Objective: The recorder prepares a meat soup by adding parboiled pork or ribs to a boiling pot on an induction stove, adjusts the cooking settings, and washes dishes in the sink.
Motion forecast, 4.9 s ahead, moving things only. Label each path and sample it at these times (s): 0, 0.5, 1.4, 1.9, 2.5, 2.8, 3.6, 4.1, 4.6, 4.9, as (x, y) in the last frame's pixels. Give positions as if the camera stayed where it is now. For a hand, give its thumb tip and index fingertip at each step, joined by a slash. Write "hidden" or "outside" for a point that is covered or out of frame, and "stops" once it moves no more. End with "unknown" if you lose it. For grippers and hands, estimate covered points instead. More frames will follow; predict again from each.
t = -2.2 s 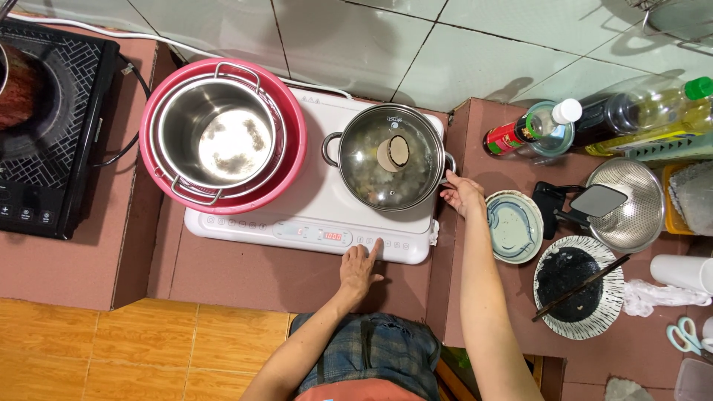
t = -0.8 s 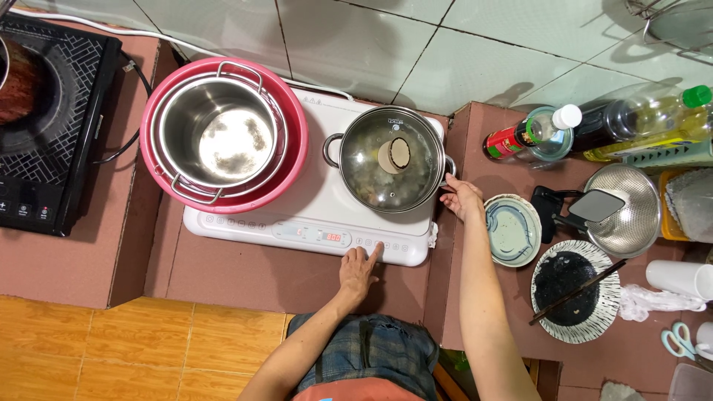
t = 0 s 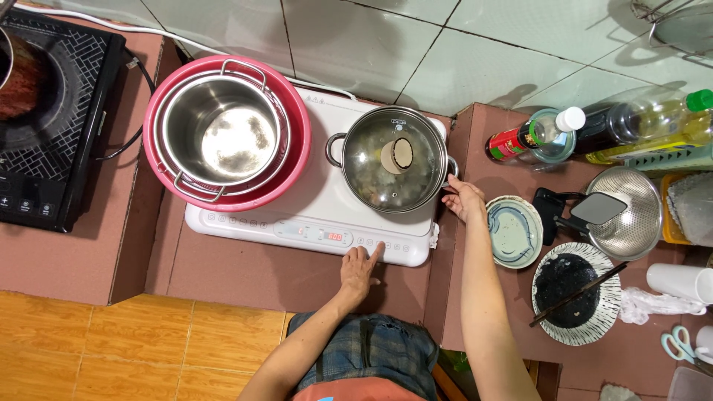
left hand: (376, 283)/(380, 242) (377, 283)/(379, 242) (376, 285)/(380, 240) (365, 281)/(360, 236) (366, 280)/(378, 238) (372, 279)/(386, 243) (366, 265)/(370, 238) (364, 267)/(370, 239) (376, 269)/(380, 239) (372, 266)/(371, 237)

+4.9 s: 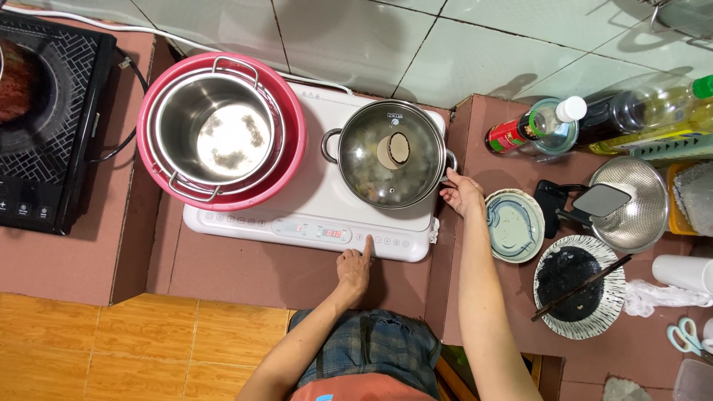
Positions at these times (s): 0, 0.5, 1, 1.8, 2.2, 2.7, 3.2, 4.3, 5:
left hand: (371, 264)/(369, 235) (367, 264)/(368, 236) (368, 264)/(368, 237) (372, 265)/(366, 236) (372, 264)/(368, 236) (377, 266)/(376, 238) (386, 268)/(388, 241) stops

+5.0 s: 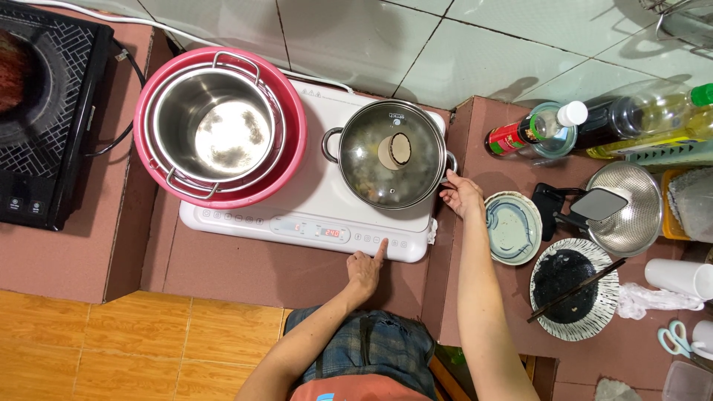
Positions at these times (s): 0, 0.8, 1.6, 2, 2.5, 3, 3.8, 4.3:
left hand: (377, 266)/(384, 238) (378, 267)/(384, 239) (379, 267)/(384, 238) (381, 268)/(380, 239) (370, 268)/(362, 238) (377, 267)/(375, 237) stops

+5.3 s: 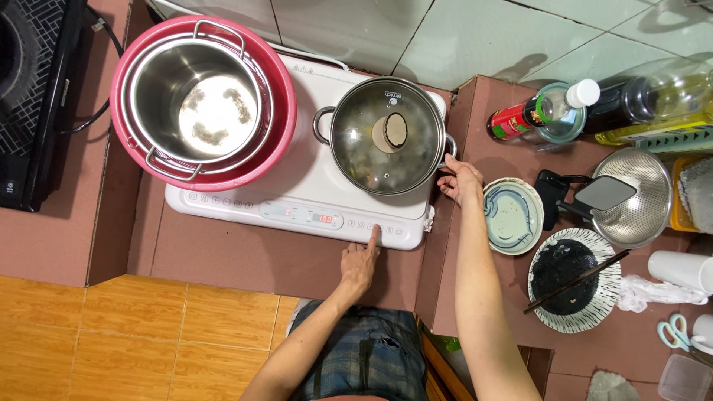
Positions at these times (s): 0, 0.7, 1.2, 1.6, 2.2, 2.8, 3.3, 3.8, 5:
left hand: (377, 255)/(373, 225) (377, 252)/(372, 222) (364, 261)/(370, 222) (362, 267)/(371, 223) (360, 270)/(367, 224) (354, 263)/(360, 220) (381, 249)/(379, 223) (379, 253)/(378, 224) (364, 241)/(348, 216)
right hand: (448, 156)/(450, 164) (448, 156)/(450, 164) (452, 153)/(456, 154) (449, 137)/(478, 123) (399, 127)/(415, 115) (464, 146)/(465, 146) stops

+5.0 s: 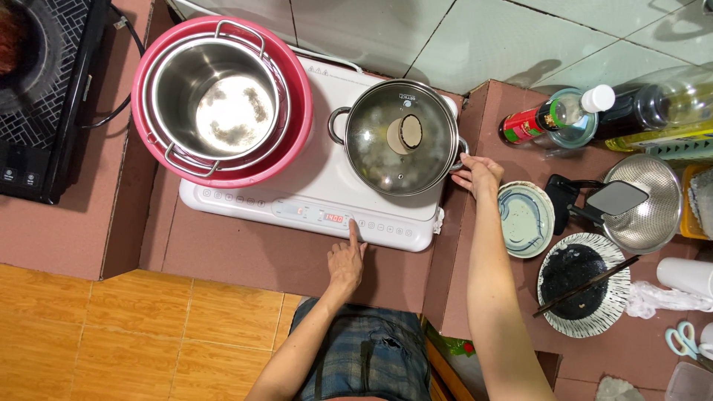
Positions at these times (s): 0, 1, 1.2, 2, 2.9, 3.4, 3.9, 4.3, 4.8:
left hand: (366, 246)/(350, 221) (387, 252)/(382, 225) (386, 252)/(383, 223) (384, 256)/(381, 228) (371, 249)/(361, 222) (388, 255)/(381, 226) (377, 247)/(371, 222) (377, 245)/(366, 219) (377, 248)/(371, 224)

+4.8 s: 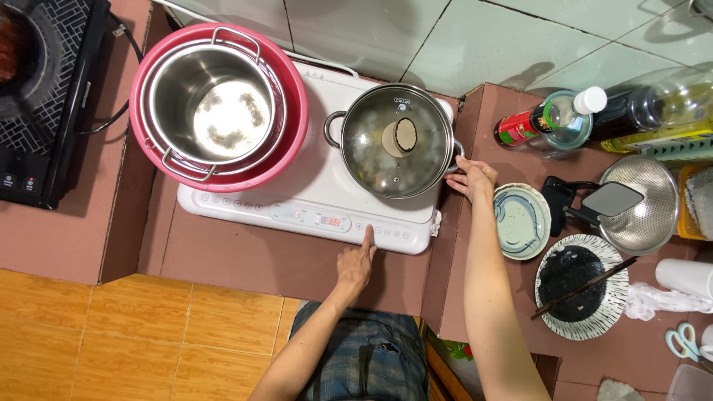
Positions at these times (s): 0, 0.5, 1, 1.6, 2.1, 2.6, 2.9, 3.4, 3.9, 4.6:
left hand: (375, 250)/(368, 226) (384, 255)/(382, 228) (386, 258)/(388, 229) (376, 267)/(385, 228) (374, 268)/(386, 229) (374, 269)/(385, 228) (374, 270)/(385, 228) (374, 270)/(385, 229) (375, 270)/(386, 229) (383, 264)/(400, 226)

